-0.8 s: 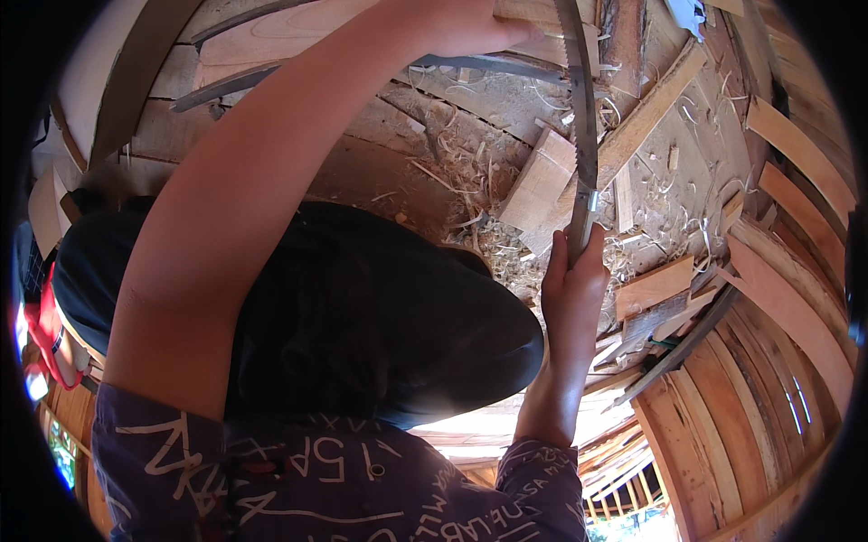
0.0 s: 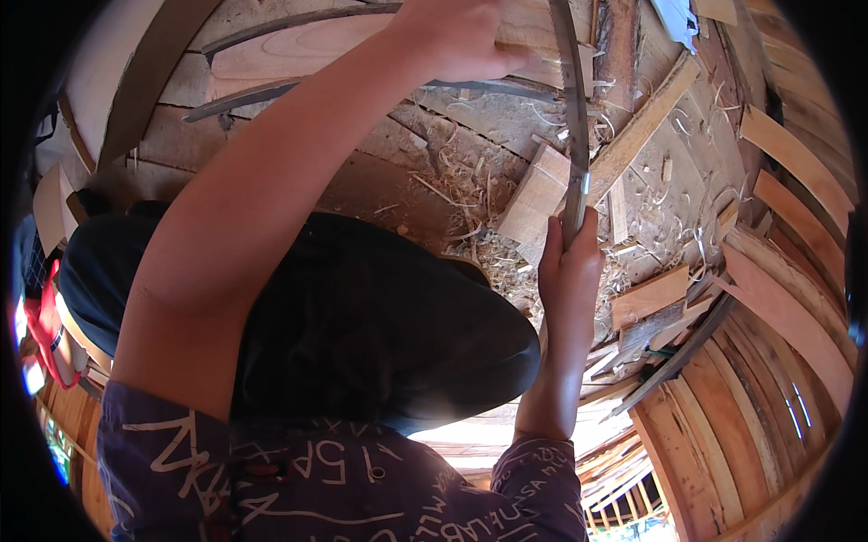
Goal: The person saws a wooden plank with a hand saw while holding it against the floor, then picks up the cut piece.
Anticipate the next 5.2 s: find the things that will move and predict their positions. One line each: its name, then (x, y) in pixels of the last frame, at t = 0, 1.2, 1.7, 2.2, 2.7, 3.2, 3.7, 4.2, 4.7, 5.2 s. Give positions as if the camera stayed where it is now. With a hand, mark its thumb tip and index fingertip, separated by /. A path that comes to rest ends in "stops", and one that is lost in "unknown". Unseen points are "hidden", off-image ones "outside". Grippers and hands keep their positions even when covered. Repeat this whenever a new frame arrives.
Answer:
hand saw with wooden handle: (579, 152) (591, 212) (587, 146) (583, 117) (588, 206) (583, 201) (583, 159) (585, 128) (582, 134) (570, 200)
short pale wooden plank piece: (526, 24) (528, 25) (522, 23) (526, 29) (528, 35) (530, 41) (529, 33) (532, 33) (525, 31) (519, 42)
right hand: (558, 213)/(568, 208) (570, 265)/(580, 259) (574, 209)/(585, 203) (570, 195)/(583, 183) (565, 262)/(576, 254) (564, 257)/(574, 249) (563, 231)/(574, 222) (565, 205)/(577, 197) (568, 209)/(577, 200) (555, 270)/(566, 265)

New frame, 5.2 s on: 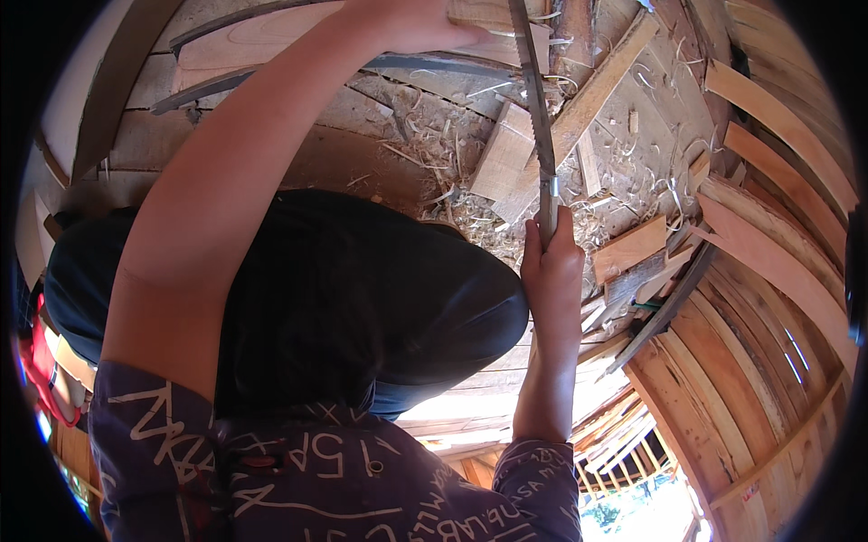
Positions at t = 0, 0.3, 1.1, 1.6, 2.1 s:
hand saw with wooden handle: (545, 157) (560, 198) (449, 274) (478, 270) (499, 269)
short pale wooden plank piece: (480, 12) (480, 4) (292, 69) (264, 78) (231, 54)
left hand: (474, 28)/outside (459, 32)/outside (284, 167)/(246, 25) (292, 183)/outside (234, 110)/outside
right hand: (538, 227)/(549, 221) (540, 262)/(550, 253) (436, 345)/(446, 345) (442, 338)/(468, 328) (449, 328)/(462, 313)

